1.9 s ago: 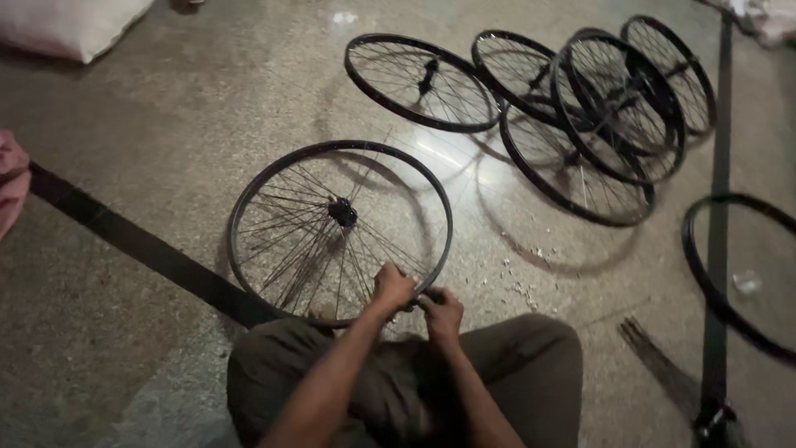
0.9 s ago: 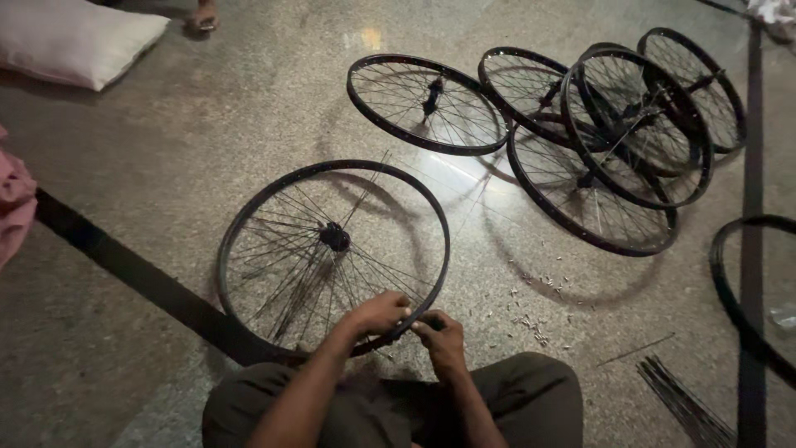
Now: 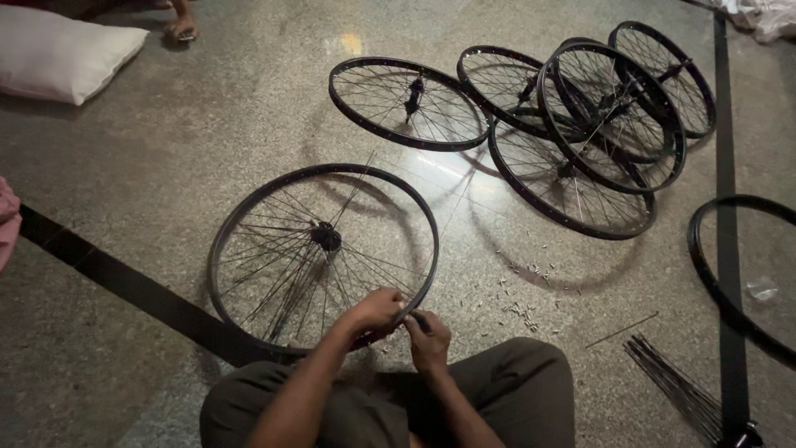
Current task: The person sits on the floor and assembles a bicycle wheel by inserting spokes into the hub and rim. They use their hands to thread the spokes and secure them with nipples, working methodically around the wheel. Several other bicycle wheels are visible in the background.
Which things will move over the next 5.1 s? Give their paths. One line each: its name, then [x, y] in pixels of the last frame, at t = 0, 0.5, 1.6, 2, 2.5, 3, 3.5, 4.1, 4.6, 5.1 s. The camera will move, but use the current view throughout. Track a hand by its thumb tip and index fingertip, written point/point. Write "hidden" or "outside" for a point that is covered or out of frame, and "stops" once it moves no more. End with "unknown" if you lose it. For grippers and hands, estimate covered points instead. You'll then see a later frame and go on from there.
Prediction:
left hand: [404, 308]/[398, 314] [401, 306]/[398, 306] [403, 305]/[400, 307] [403, 307]/[404, 309] [400, 322]/[395, 316] [358, 349]/[355, 345] [366, 323]/[355, 324] [384, 318]/[383, 327] [394, 319]/[388, 318] [393, 323]/[391, 322]
right hand: [407, 318]/[408, 314] [403, 320]/[407, 313] [406, 320]/[410, 313] [406, 320]/[411, 314] [443, 311]/[435, 318] [400, 341]/[401, 334] [393, 345]/[392, 345] [409, 333]/[408, 328] stops

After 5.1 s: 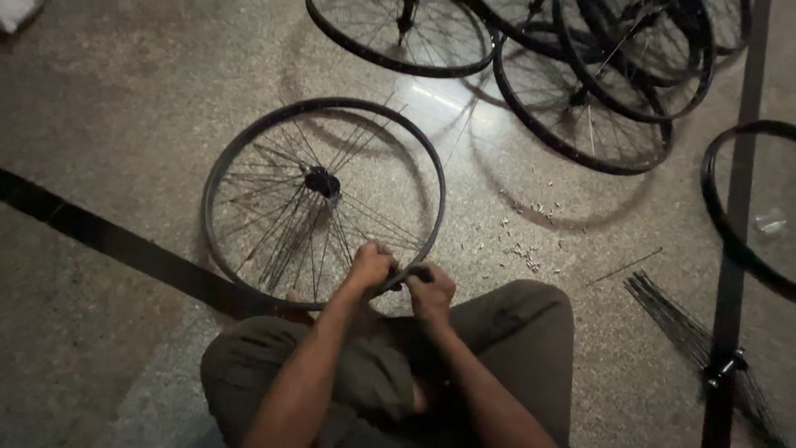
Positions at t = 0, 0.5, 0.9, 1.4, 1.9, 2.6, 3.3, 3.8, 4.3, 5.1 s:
left hand: [394, 260]/[393, 259] [400, 262]/[400, 264] [399, 261]/[398, 263] [393, 277]/[391, 279] [406, 261]/[394, 271] [409, 258]/[396, 268] [403, 256]/[392, 265] [396, 275]/[392, 283] [393, 270]/[389, 281] [364, 290]/[360, 289]
right hand: [409, 274]/[410, 270] [407, 280]/[408, 277] [408, 283]/[412, 277] [405, 282]/[408, 281] [410, 279]/[409, 276] [412, 274]/[412, 269] [412, 272]/[410, 268] [411, 280]/[408, 278] [409, 276]/[408, 278] [389, 251]/[393, 244]

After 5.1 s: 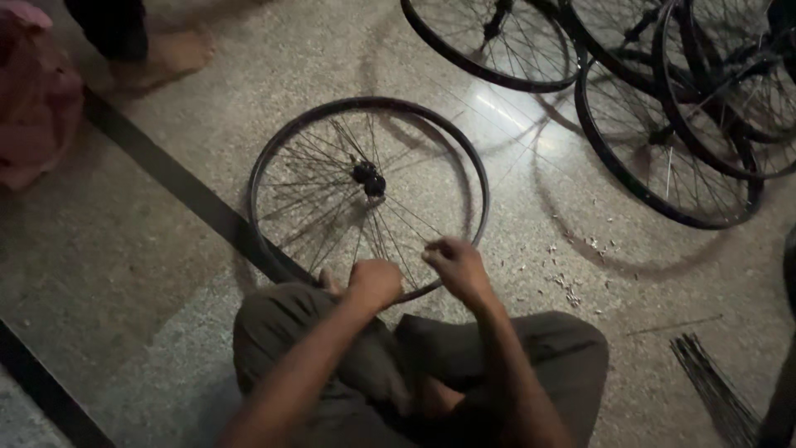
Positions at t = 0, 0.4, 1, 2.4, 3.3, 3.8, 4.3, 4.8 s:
partly laced black bicycle wheel: [368, 198] [358, 198] [359, 197] [355, 194] [356, 192] [359, 197] [356, 185] [362, 178]
left hand: [392, 285]/[388, 283] [390, 201]/[389, 211] [390, 211]/[382, 212] [385, 202]/[390, 209] [391, 201]/[393, 211] [396, 205]/[394, 221] [407, 228]/[411, 230] [418, 261]/[417, 270]
right hand: [425, 253]/[430, 246] [414, 178]/[417, 180] [392, 169]/[379, 175] [378, 151]/[381, 163] [408, 200]/[413, 199] [413, 206]/[419, 204] [480, 246]/[472, 237] [486, 239]/[486, 230]

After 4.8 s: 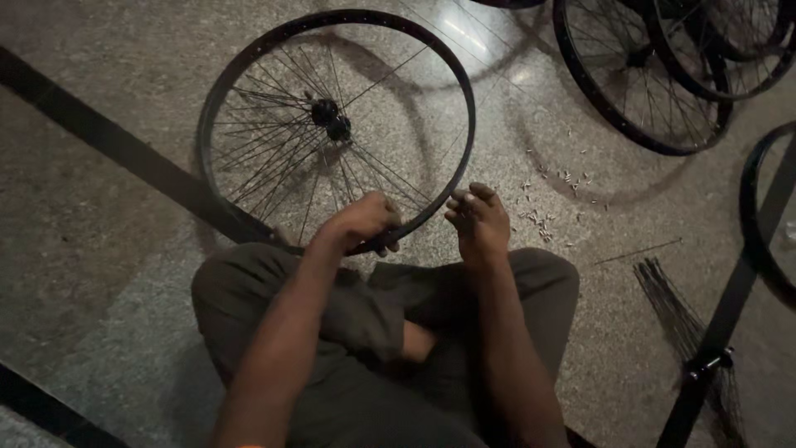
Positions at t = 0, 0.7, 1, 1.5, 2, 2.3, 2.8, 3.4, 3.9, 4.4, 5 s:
left hand: [400, 222]/[399, 231] [418, 193]/[411, 194] [419, 198]/[413, 202] [420, 201]/[415, 208] [413, 204]/[401, 190] [415, 202]/[409, 206] [428, 214]/[424, 216] [431, 207]/[425, 208] [430, 206]/[418, 210] [426, 225]/[414, 223] [398, 198]/[402, 203]
right hand: [472, 198]/[472, 188] [435, 224]/[437, 216] [426, 226]/[429, 221] [425, 227]/[427, 221] [424, 225]/[433, 221] [428, 226]/[431, 218] [431, 225]/[436, 219] [434, 220]/[436, 214] [438, 222]/[439, 217] [427, 229]/[429, 229] [411, 236]/[412, 239]

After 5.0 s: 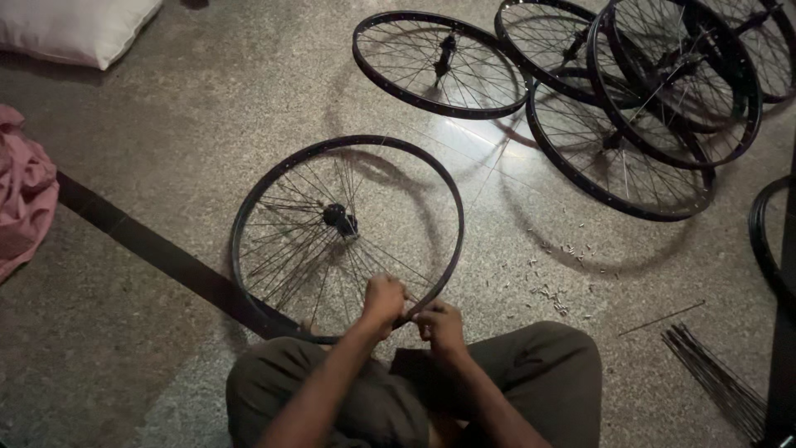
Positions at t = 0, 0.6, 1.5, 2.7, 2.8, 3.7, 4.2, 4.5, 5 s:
left hand: [400, 283]/[404, 287] [399, 281]/[399, 284] [410, 287]/[408, 291] [415, 289]/[414, 292] [416, 291]/[415, 295] [417, 298]/[411, 304] [427, 308]/[425, 315] [426, 307]/[426, 313] [422, 302]/[417, 311]
right hand: [417, 317]/[418, 320] [407, 322]/[408, 321] [439, 299]/[442, 293] [428, 312]/[430, 306] [426, 312]/[428, 307] [427, 316]/[431, 310] stops

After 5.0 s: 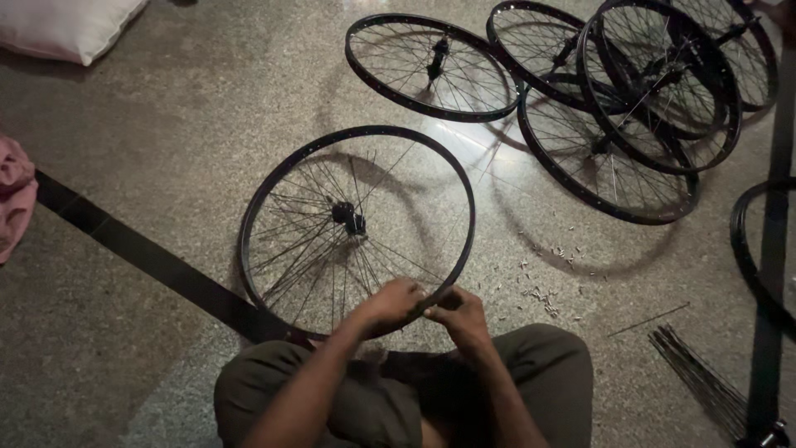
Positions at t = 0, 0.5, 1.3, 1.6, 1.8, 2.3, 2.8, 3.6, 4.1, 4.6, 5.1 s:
left hand: [420, 294]/[415, 303] [424, 290]/[415, 299] [403, 308]/[395, 314] [367, 291]/[368, 289] [363, 251]/[359, 260] [372, 258]/[366, 259] [382, 262]/[367, 254] [380, 259]/[375, 262] [402, 313]/[395, 312] [413, 306]/[409, 309] [418, 272]/[416, 278]
right hand: [428, 312]/[433, 305] [428, 311]/[430, 304] [425, 315]/[428, 311] [446, 285]/[451, 286] [441, 265]/[445, 265] [363, 211]/[364, 222] [367, 205]/[372, 222] [449, 273]/[441, 286] [455, 297]/[449, 288] [478, 294]/[480, 281] [472, 289]/[472, 280]

